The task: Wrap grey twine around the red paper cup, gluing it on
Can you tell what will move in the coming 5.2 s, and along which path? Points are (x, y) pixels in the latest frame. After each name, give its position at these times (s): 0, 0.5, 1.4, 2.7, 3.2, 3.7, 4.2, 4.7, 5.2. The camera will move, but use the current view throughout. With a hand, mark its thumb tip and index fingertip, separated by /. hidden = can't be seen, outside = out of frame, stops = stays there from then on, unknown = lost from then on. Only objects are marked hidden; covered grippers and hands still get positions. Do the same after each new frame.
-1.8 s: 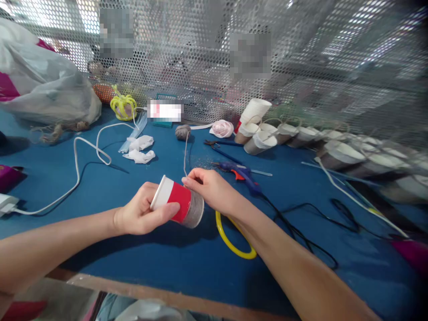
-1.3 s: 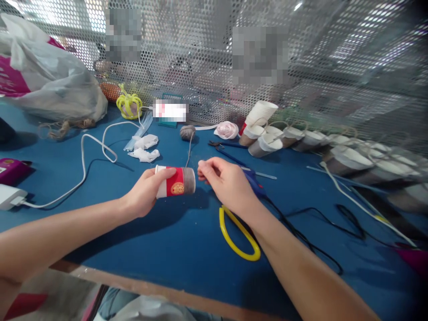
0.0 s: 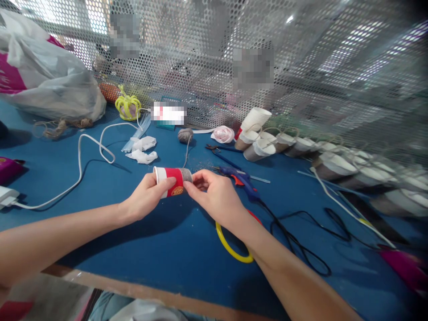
red paper cup: (173, 182) (176, 180) (184, 204) (179, 194) stops
blue hot glue gun: (241, 178) (241, 178) (241, 178) (251, 179) (238, 201) (237, 206) (232, 210) (231, 212) (234, 209)
grey twine: (187, 155) (187, 155) (191, 165) (189, 161) stops
left hand: (179, 177)/(184, 180) (180, 183)/(185, 186) (191, 209)/(182, 216) (182, 186)/(173, 202) (183, 185)/(171, 200) (184, 184)/(179, 200) (183, 185)/(186, 198) (183, 185)/(182, 198) (183, 184)/(181, 200)
right hand: (186, 183)/(190, 186) (190, 177)/(194, 181) (203, 173)/(182, 180) (234, 190)/(235, 194) (223, 212)/(224, 218) (224, 215)/(221, 212) (225, 216)/(222, 225) stops

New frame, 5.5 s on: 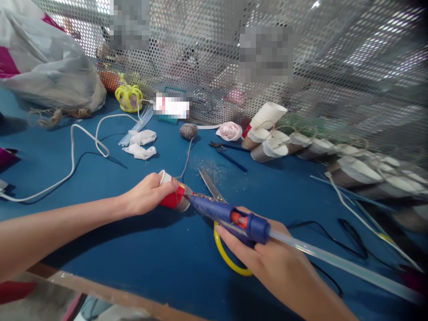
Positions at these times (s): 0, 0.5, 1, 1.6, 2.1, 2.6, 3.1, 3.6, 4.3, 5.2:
blue hot glue gun: (233, 220) (230, 228) (236, 213) (236, 208) (238, 206) (240, 212) (239, 208) (238, 219) (242, 219) (256, 174)
left hand: (179, 183)/(179, 200) (179, 184)/(173, 199) (178, 187)/(166, 205) (179, 193)/(170, 210) (177, 196)/(169, 212) (178, 193)/(171, 210) (178, 199)/(169, 213) (180, 186)/(180, 205) (179, 187)/(171, 207) (176, 204)/(164, 217)
right hand: (222, 224)/(219, 231) (216, 232)/(220, 239) (225, 220)/(219, 219) (223, 219)/(226, 233) (222, 216)/(224, 226) (226, 224)/(228, 238) (224, 215)/(230, 233) (229, 223)/(221, 227) (236, 231)/(222, 229) (239, 183)/(244, 186)

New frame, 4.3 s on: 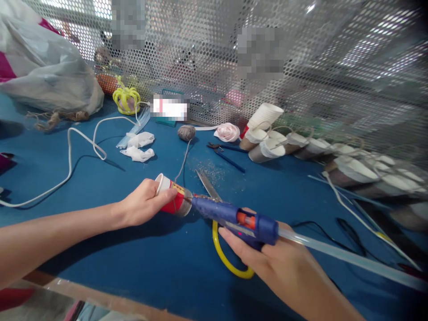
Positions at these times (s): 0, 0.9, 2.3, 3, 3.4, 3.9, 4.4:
red paper cup: (174, 197) (175, 201) (169, 210) (176, 218) (176, 218) (175, 221) (167, 186)
blue hot glue gun: (239, 221) (252, 175) hidden (241, 177) stops
grey twine: (184, 161) (184, 165) (204, 185) (197, 186) (193, 178) (187, 180) (186, 156)
left hand: (177, 189)/(169, 209) (174, 207)/(162, 220) (177, 193)/(174, 203) (178, 210)/(162, 227) (175, 216)/(156, 233) (171, 221)/(159, 239) (167, 168)/(173, 178)
right hand: (234, 233)/(220, 231) (237, 184)/(242, 187) (214, 161)/(211, 174) (196, 171)/(198, 184) (190, 177)/(193, 191) (182, 185)/(187, 197) (193, 173)/(192, 180)

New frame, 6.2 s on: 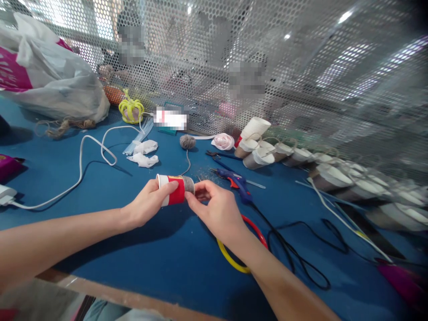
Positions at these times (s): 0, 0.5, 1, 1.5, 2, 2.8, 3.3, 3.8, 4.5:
red paper cup: (175, 190) (183, 193) (184, 206) (180, 206) (178, 201) stops
blue hot glue gun: (237, 182) (237, 182) (237, 182) (236, 178) (236, 175) (235, 212) (234, 220) (232, 225) (230, 230)
grey twine: (189, 163) (189, 163) (189, 171) (182, 171) (184, 169) stops
left hand: (182, 181)/(188, 184) (186, 185)/(188, 194) (191, 202)/(187, 209) (189, 199)/(187, 210) (183, 194)/(181, 207) (183, 189)/(183, 204) (183, 187)/(183, 204) (185, 186)/(188, 201) (184, 185)/(184, 202)
right hand: (189, 194)/(191, 195) (197, 193)/(204, 199) (208, 190)/(191, 191) (234, 165)/(221, 169) (238, 178)/(240, 174) (224, 220)/(229, 235) (228, 225)/(224, 229) (227, 227)/(223, 235) (223, 231)/(222, 233)

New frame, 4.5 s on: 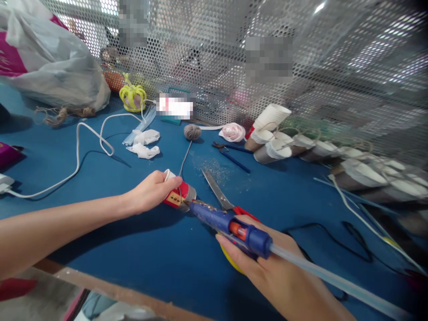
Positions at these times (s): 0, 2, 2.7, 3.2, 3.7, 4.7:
blue hot glue gun: (234, 230) (228, 233) (238, 208) (242, 209) (242, 217) (234, 232)
right hand: (225, 232)/(224, 233) (223, 232)/(222, 234) (230, 213)/(225, 215) (228, 217)/(230, 235) (233, 222)/(224, 225) (230, 231)/(226, 231)

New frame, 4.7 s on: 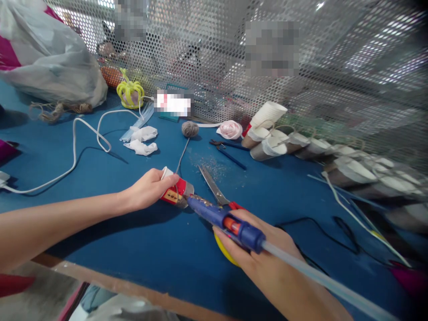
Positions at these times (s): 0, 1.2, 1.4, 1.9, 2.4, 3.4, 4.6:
blue hot glue gun: (229, 224) (242, 199) (240, 197) (242, 203) (233, 221) (250, 191) (251, 173)
left hand: (180, 176)/(180, 194) (179, 190)/(170, 205) (178, 191)/(170, 206) (180, 187)/(175, 204) (181, 177)/(183, 193) (181, 181)/(177, 200) (182, 190)/(165, 205)
right hand: (225, 224)/(221, 224) (223, 209)/(250, 236) (223, 209)/(249, 236) (224, 216)/(249, 244) (226, 223)/(221, 228) (229, 201)/(235, 214) (184, 170)/(187, 182)

